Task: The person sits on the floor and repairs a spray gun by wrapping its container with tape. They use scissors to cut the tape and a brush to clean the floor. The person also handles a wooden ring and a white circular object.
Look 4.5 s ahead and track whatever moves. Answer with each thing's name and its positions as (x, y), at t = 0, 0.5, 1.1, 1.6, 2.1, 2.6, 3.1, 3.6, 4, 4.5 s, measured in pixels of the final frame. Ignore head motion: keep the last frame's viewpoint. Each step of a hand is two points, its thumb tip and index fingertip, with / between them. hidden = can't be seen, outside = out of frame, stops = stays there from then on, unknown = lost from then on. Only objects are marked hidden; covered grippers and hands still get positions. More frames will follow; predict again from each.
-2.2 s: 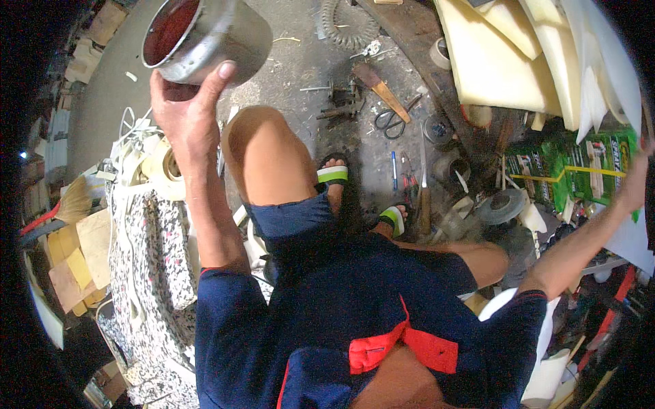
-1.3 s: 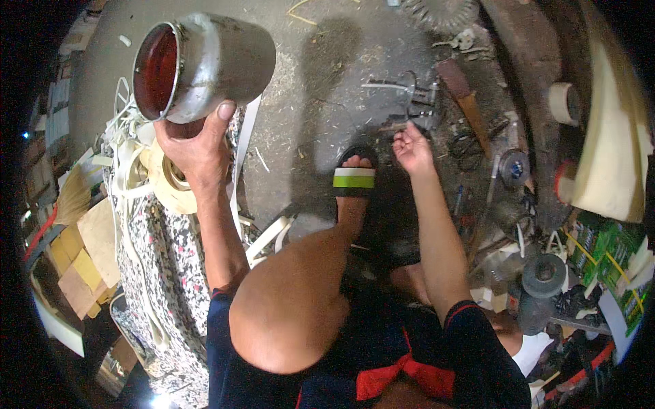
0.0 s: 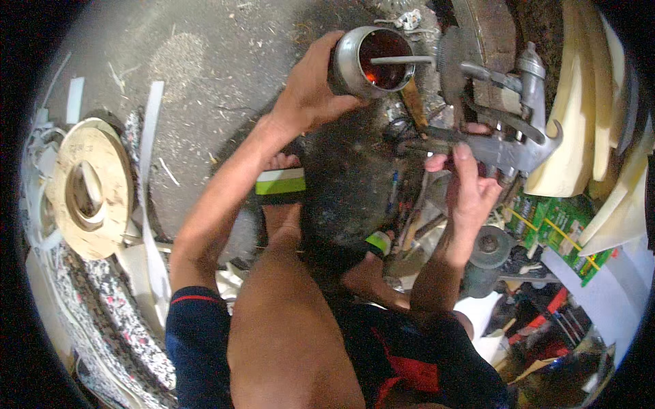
metal spray gun cup: (368, 63) (386, 59) (382, 66) (343, 96) (338, 101) (336, 100) (338, 100) (338, 101) (335, 100) (329, 95)
spray gun head with lid: (507, 118) (490, 91) (474, 97) (388, 114) (374, 123) (374, 109) (379, 101) (374, 109) (367, 114) (338, 120)
left hand: (362, 100)/(344, 32) (377, 91)/(369, 25) (377, 99)/(367, 33) (343, 129)/(326, 73) (336, 135)/(313, 77) (342, 103)/(328, 83) (300, 90)/(284, 71) (336, 129)/(325, 70) (338, 132)/(322, 74) (327, 118)/(311, 73)
right hand: (460, 144)/(467, 125) (447, 122)/(456, 107) (425, 127)/(435, 116) (367, 148)/(373, 142) (376, 160)/(387, 126) (367, 118)/(341, 76) (368, 103)/(343, 67) (349, 130)/(324, 70) (340, 117)/(343, 62) (349, 127)/(389, 90)

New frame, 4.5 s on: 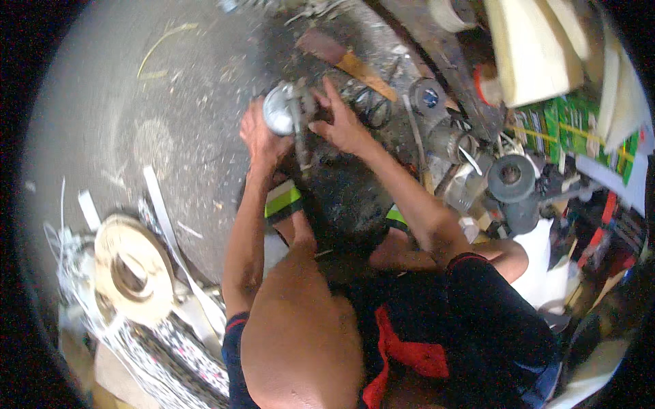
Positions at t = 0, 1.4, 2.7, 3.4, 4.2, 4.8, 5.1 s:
metal spray gun cup: (280, 109) (321, 133) stops
spray gun head with lid: (301, 125) (343, 160) stops
roll of clear tape: (450, 12) outside (193, 183) (206, 190) (212, 185) (173, 200) (166, 203)
large black scissors: (372, 105) (372, 105) (372, 105) (372, 105) (377, 119) (475, 191) (259, 150)
left hand: (294, 127)/(261, 98) (246, 126)/(249, 123) (206, 176)/(181, 149) (171, 185)/(172, 179) (189, 165)/(195, 160) (141, 178)/(150, 174) (131, 183)/(142, 176)
right hand: (309, 128)/(330, 76) (435, 14)/(440, 14) (206, 184)/(217, 158) (414, 173)/(420, 172) (376, 113)/(393, 99) (466, 168)/(450, 144) (337, 162)/(313, 125)

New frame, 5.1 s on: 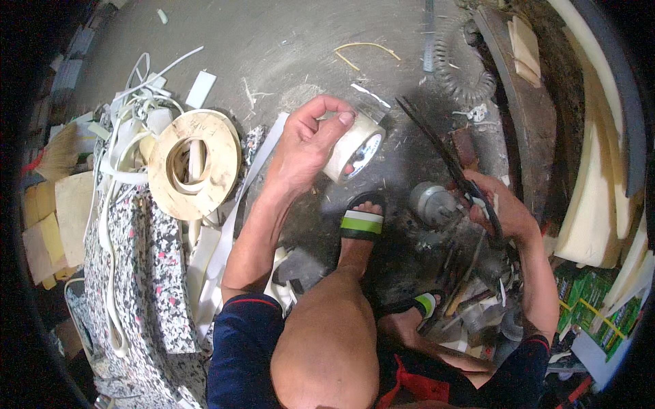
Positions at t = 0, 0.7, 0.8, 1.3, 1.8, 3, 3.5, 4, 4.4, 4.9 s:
roll of clear tape: (355, 148) (347, 147) (347, 148) (349, 152) (350, 156) (398, 163) (399, 163) (423, 162) (484, 153) (529, 198)
large black scissors: (458, 176) (420, 170) (418, 171) (410, 168) (447, 130) hidden hidden hidden hidden (483, 213)
left hand: (350, 112)/(354, 117) (341, 108)/(350, 113) (343, 109)/(351, 113) (349, 116)/(357, 119) (344, 117)/(351, 118) (407, 157)/(408, 130) (400, 159)/(398, 127) (431, 112)/(420, 113) (476, 98)/(467, 102) (458, 97)/(455, 104)
right hand: (461, 218)/(456, 190) (428, 220)/(423, 182) (424, 222)/(420, 182) (418, 217)/(418, 183) (453, 186)/(459, 171) (420, 146)/(422, 141) (419, 151)/(425, 143) (456, 128)/(467, 98) (472, 183)/(512, 152) (530, 211)/(548, 181)

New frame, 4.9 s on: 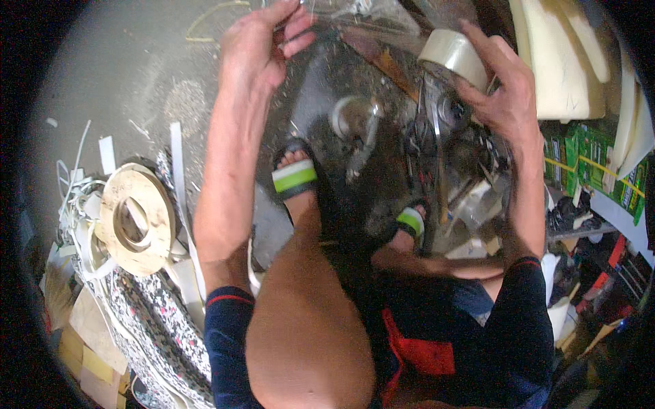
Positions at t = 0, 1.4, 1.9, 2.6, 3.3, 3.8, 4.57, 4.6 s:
roll of clear tape: (453, 61) (414, 141) (411, 148) stops
left hand: outside/(294, 7) (311, 85)/(306, 91) (305, 91)/(302, 96) (316, 105)/(314, 111) (329, 109)/(328, 121) (333, 107)/(340, 119) (328, 119)/(343, 132) (325, 120)/(338, 132)
right hand: (465, 77)/(468, 30) (422, 143)/(405, 120) (414, 146)/(395, 124) stops

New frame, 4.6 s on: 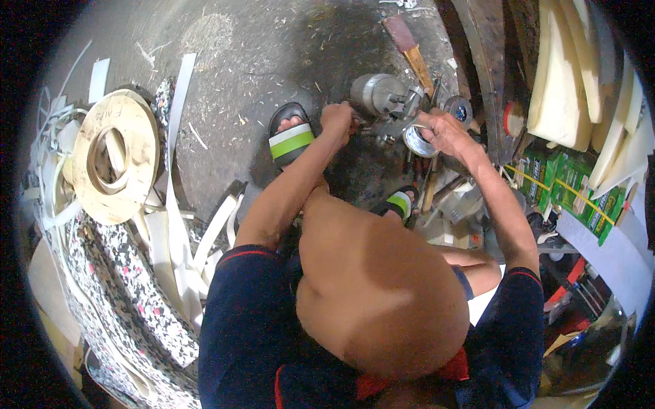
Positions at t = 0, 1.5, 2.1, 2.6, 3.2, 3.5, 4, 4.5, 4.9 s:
spray gun head with lid: (404, 112) (393, 108) (392, 107) (389, 108) (381, 102) (376, 93) stops
roll of clear tape: (421, 138) (421, 137) (439, 136) (426, 141) (403, 130) (405, 131) (416, 137) (419, 149) (404, 137)
left hand: (343, 92)/(351, 106) (358, 109)/(385, 75) (361, 111)/(385, 77) (359, 109)/(385, 77) (350, 102)/(378, 73) (354, 102)/(374, 68) (347, 100)/(374, 68) (351, 98)/(382, 69) (352, 105)/(381, 70)
right hand: (424, 133)/(410, 114) (419, 133)/(405, 110) (436, 126)/(417, 111) (424, 132)/(407, 118) (400, 134)/(391, 110) (405, 143)/(401, 122) (416, 153)/(410, 126) (421, 160)/(414, 136) (402, 143)/(392, 125)

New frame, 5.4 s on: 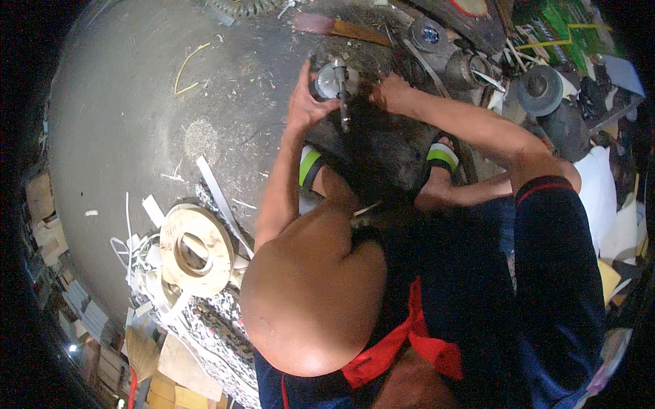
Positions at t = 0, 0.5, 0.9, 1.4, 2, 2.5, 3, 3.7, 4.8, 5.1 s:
metal spray gun cup: (335, 82) (336, 81) (334, 82) (336, 83) (335, 82) (340, 83) (348, 78) (333, 71) hidden hidden
spray gun head with lid: (342, 90) (345, 89) (336, 89) (330, 92) (341, 89) (369, 82) (382, 79) (365, 72) hidden hidden
roll of clear tape: (381, 94) (379, 97) (379, 95) (376, 98) (379, 97) (395, 99) (411, 97) (387, 98) hidden hidden
left hand: (339, 102)/(307, 63) (331, 75)/(323, 83) (312, 77)/(304, 76) (345, 80)/(341, 63) (307, 78)/(324, 79) (307, 93)/(326, 84) (346, 109)/(320, 83) (345, 96)/(302, 63) unknown
right hand: (379, 102)/(373, 98) (383, 104)/(375, 100) (379, 106)/(371, 100) (372, 106)/(365, 97) (378, 104)/(369, 101) (395, 100)/(381, 98) (411, 100)/(410, 99) (401, 102)/(372, 93) unknown

